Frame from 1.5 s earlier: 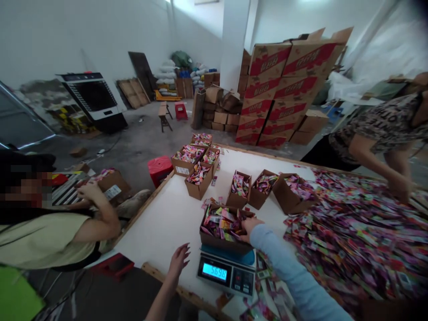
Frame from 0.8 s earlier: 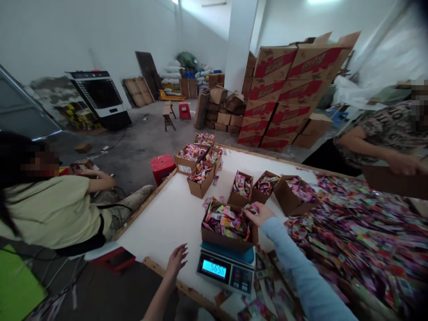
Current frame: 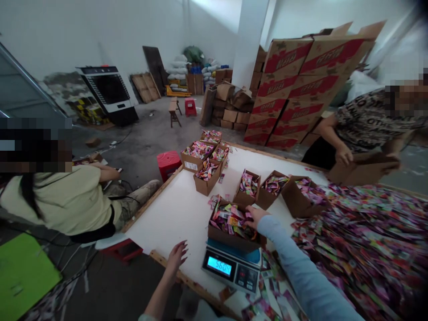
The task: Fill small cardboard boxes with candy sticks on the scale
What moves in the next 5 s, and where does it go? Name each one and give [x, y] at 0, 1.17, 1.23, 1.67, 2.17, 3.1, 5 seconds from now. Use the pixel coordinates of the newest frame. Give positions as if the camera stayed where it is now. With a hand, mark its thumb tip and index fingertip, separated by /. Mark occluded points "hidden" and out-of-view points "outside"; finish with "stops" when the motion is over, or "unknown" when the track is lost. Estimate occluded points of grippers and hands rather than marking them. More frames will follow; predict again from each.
pink wrapped candy stick: hidden [250, 206] [247, 209] [241, 211] [244, 208] hidden hidden
left hand: [184, 244]/[185, 242] [187, 239]/[189, 238] [188, 239]/[189, 238] [189, 239]/[190, 238] [188, 238]/[190, 237] [197, 229]/[199, 229] [285, 250]/[283, 246]
right hand: [247, 222]/[246, 212] [246, 208]/[247, 202] [245, 215]/[244, 203] [240, 216]/[239, 207] [244, 211]/[240, 208] [275, 249]/[278, 235] unknown

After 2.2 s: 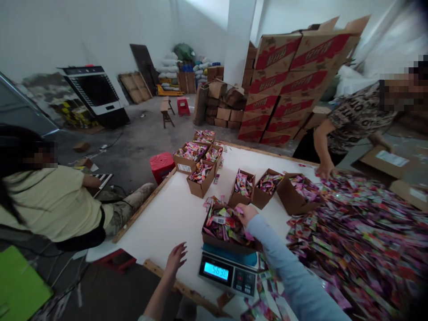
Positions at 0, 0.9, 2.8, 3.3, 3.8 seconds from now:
small cardboard box of candy sticks: hidden hidden [333, 300] [274, 255] [231, 222]
left hand: [182, 245]/[184, 243] [192, 235]/[193, 235] [282, 251]/[279, 246] unknown
right hand: [239, 215]/[235, 211] [271, 252]/[274, 236] unknown

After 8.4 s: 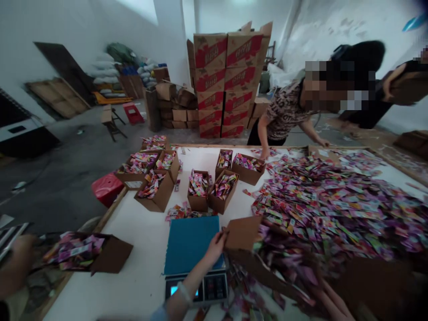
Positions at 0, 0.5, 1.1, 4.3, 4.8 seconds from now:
small cardboard box of candy sticks: [225, 262] [165, 243] [150, 253] stops
small cardboard box of candy sticks: hidden hidden hidden [296, 297] [243, 269]

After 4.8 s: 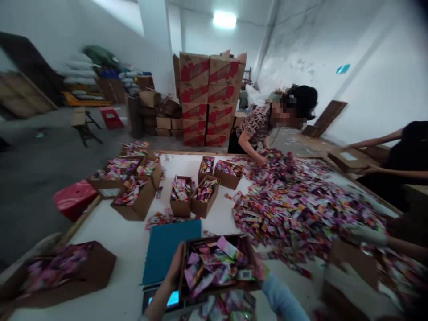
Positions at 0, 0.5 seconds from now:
small cardboard box of candy sticks: [222, 265] [173, 244]

